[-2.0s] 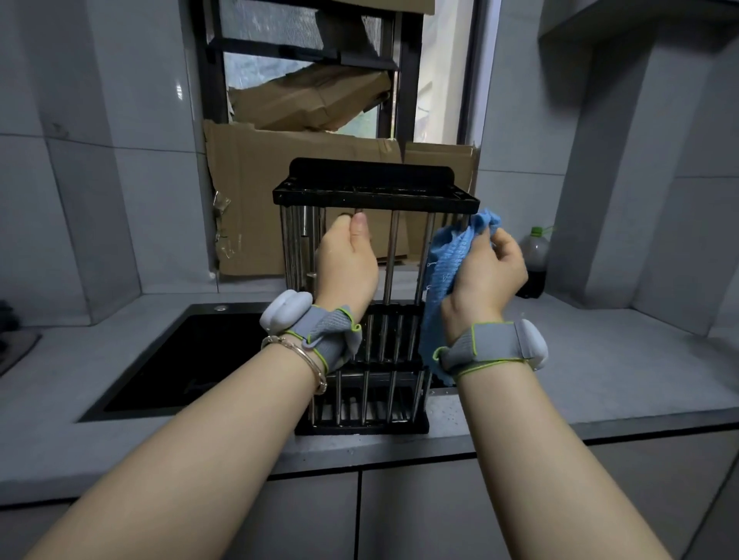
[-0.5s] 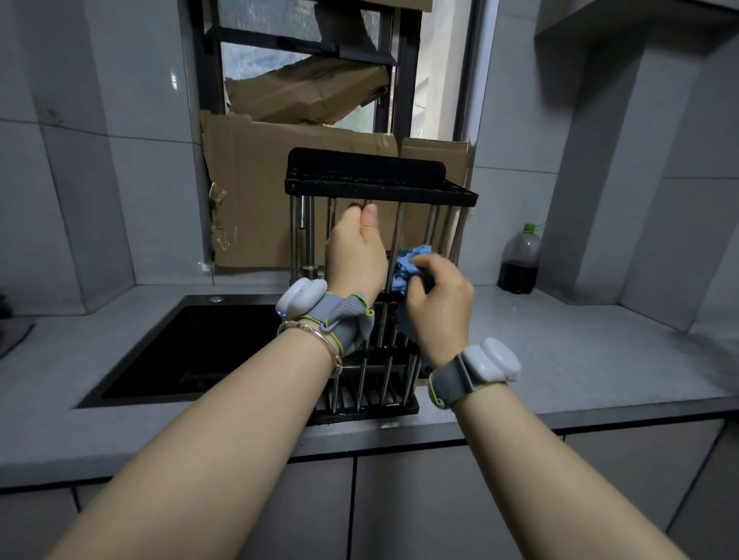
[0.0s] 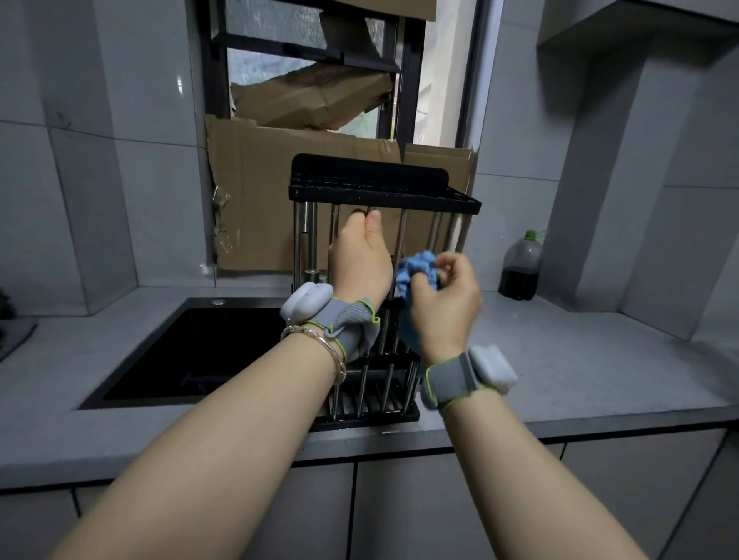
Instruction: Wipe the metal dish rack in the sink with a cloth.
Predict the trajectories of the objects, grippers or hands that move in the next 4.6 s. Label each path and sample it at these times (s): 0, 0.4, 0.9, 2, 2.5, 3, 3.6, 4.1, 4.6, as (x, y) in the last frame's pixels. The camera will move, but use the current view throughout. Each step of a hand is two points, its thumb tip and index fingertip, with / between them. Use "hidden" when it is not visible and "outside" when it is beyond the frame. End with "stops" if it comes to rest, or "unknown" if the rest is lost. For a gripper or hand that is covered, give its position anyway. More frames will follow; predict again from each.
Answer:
black and steel dish rack: (379, 298) (381, 300) (378, 303) (348, 296) (331, 295) (312, 292) (289, 293) (283, 295) (296, 300)
blue cloth: (415, 281) (425, 251) (416, 302) (404, 355) (409, 370) (368, 365) (335, 370) (333, 383) (351, 334)
left hand: (369, 207)/(373, 241) (374, 209)/(377, 242) (371, 209)/(372, 243) (327, 206)/(343, 235) (304, 204)/(320, 233) (286, 198)/(303, 232) (225, 198)/(248, 231) (315, 259)/(233, 198) (300, 260)/(273, 234)
right hand: (422, 270)/(427, 258) (436, 230)/(444, 222) (427, 306)/(423, 298) (411, 308)/(423, 298) (417, 341)/(423, 318) (377, 337)/(379, 334) (326, 337)/(346, 321) (336, 359)/(341, 329) (353, 314)/(353, 298)

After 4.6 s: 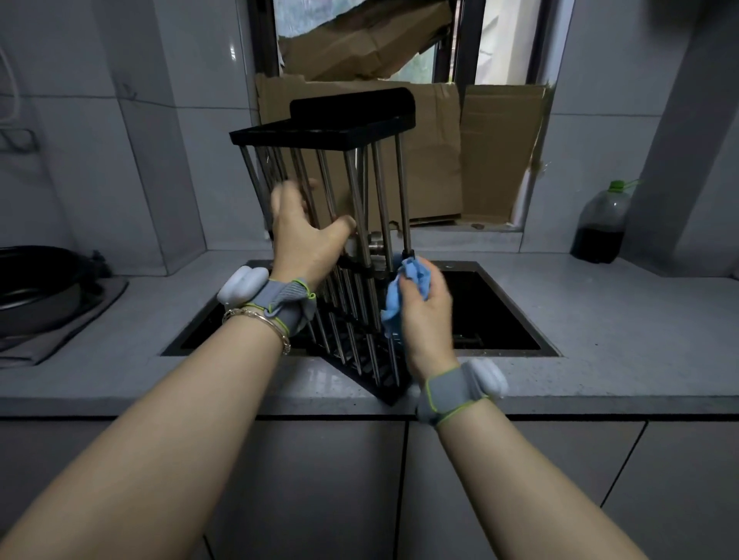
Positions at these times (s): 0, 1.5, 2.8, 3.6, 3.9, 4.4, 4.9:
black and steel dish rack: (344, 256) (351, 252) (355, 249) (355, 254) (354, 254) (369, 259) (384, 258)
blue cloth: (402, 293) (413, 331) (423, 335) (425, 218) (401, 227) (421, 228) (429, 243)
left hand: (347, 213)/(319, 186) (406, 208)/(358, 200) (415, 211)/(367, 201) (377, 212)/(374, 198) (371, 214)/(375, 198) (380, 198)/(363, 157) (381, 191)/(371, 158)
right hand: (403, 272)/(404, 255) (432, 283)/(418, 287) (439, 307)/(460, 289) (430, 216)/(457, 187) (402, 244)/(395, 224) (425, 229)/(426, 215) (441, 249)/(437, 237)

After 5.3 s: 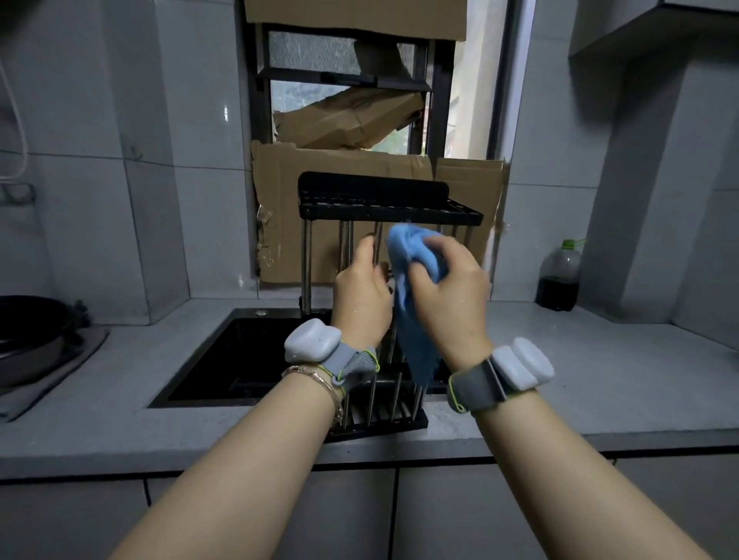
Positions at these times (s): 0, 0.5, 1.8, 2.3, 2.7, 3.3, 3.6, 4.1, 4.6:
black and steel dish rack: (379, 314) (371, 309) (382, 310) (389, 308) (409, 308) (431, 325) (412, 347) (402, 346) (405, 354)
blue cloth: (411, 277) (393, 268) (400, 310) (454, 252) (389, 263) (424, 283) (471, 332) (441, 329) (433, 331)
left hand: (376, 259)/(376, 232) (338, 242)/(303, 225) (330, 221)/(336, 274) (324, 210)/(340, 249) (354, 207)/(388, 247) (395, 281)/(395, 325) (371, 312)/(354, 351) (364, 314)/(354, 353) (373, 324)/(365, 361)
right hand: (418, 263)/(415, 244) (395, 271)/(398, 246) (405, 295)/(418, 288) (483, 213)/(477, 200) (395, 239)/(387, 226) (415, 284)/(414, 275) (490, 336)/(481, 319) (457, 327)/(449, 308) (446, 316)/(438, 309)

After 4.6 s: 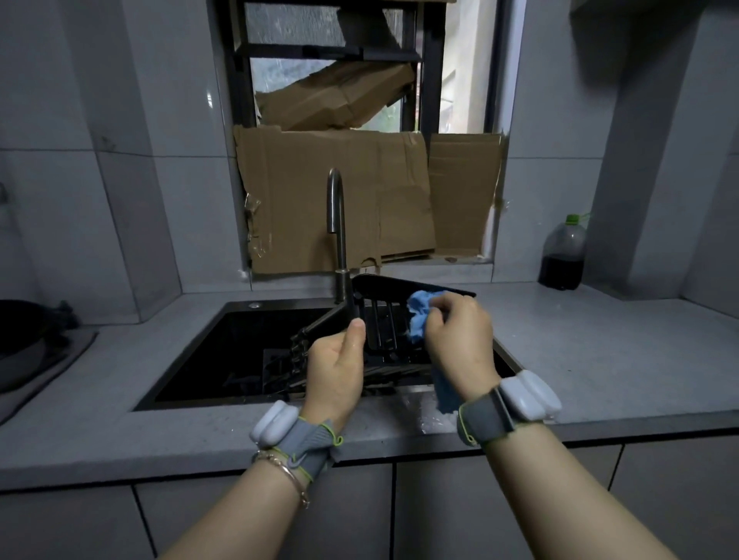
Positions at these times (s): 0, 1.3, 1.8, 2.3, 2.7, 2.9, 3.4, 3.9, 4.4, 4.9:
blue cloth: (424, 321) (402, 323) (415, 300) (432, 362) (390, 328) (363, 326) (360, 327) (354, 362) (354, 366) (398, 350)
left hand: (355, 317)/(346, 359) (339, 318)/(324, 360) (352, 331)/(337, 374) (334, 332)/(340, 377) (339, 335)/(343, 385) (337, 337)/(333, 383) (333, 328)/(342, 370) (326, 337)/(344, 370) (330, 334)/(328, 388) (337, 336)/(347, 378)
right hand: (437, 305)/(429, 297) (402, 304)/(393, 293) (418, 300)/(412, 287) (443, 321)/(434, 302) (392, 333)/(382, 316) (365, 337)/(353, 321) (362, 336)/(350, 324) (357, 367)/(350, 361) (360, 379)/(348, 365) (389, 339)/(380, 334)

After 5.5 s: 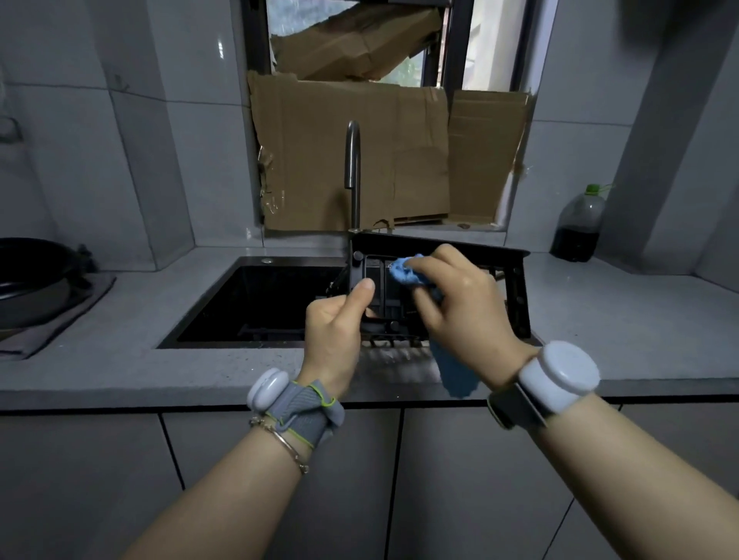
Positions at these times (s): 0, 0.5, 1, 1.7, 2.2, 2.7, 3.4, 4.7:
blue cloth: (418, 283) (396, 308) (439, 313) (418, 309) (462, 330) (457, 327) (465, 344) (488, 359)
left hand: (372, 275)/(372, 323) (359, 278)/(362, 319) (371, 285)/(381, 327) (346, 273)/(360, 315) (356, 286)/(367, 327) (347, 283)/(368, 329) (349, 289)/(369, 335) (335, 284)/(361, 330)
right hand: (417, 281)/(402, 266) (403, 312)/(391, 306) (435, 295)/(422, 290) (419, 307)/(406, 301) (453, 282)/(439, 270) (447, 282)/(432, 273) (464, 296)/(451, 283) (478, 313)/(460, 298)

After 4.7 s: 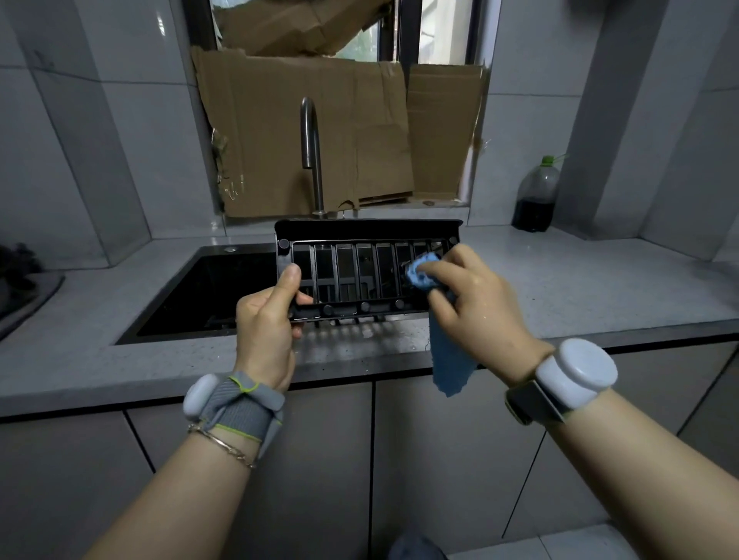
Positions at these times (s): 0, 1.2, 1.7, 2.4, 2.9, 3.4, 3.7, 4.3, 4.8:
black and steel dish rack: (367, 275) (371, 275) (377, 272) (386, 289) (358, 303) (367, 293) (370, 297) (386, 295) (369, 278)
blue cloth: (443, 323) (471, 338) (487, 340) (405, 325) (408, 335) (446, 351) (384, 397) (386, 394) (427, 343)
left hand: (290, 261)/(316, 303) (294, 261)/(321, 305) (299, 257)/(324, 300) (345, 273)/(362, 315) (370, 291)/(364, 343) (346, 286)/(359, 330) (361, 289)/(366, 345) (360, 288)/(374, 331) (379, 268)/(369, 313)
right hand: (431, 279)/(416, 267) (459, 282)/(445, 276) (483, 276)/(472, 272) (411, 331)/(401, 327) (419, 360)/(407, 345) (462, 299)/(453, 306) (371, 330)/(370, 330) (384, 348)/(360, 329) (427, 326)/(423, 303)

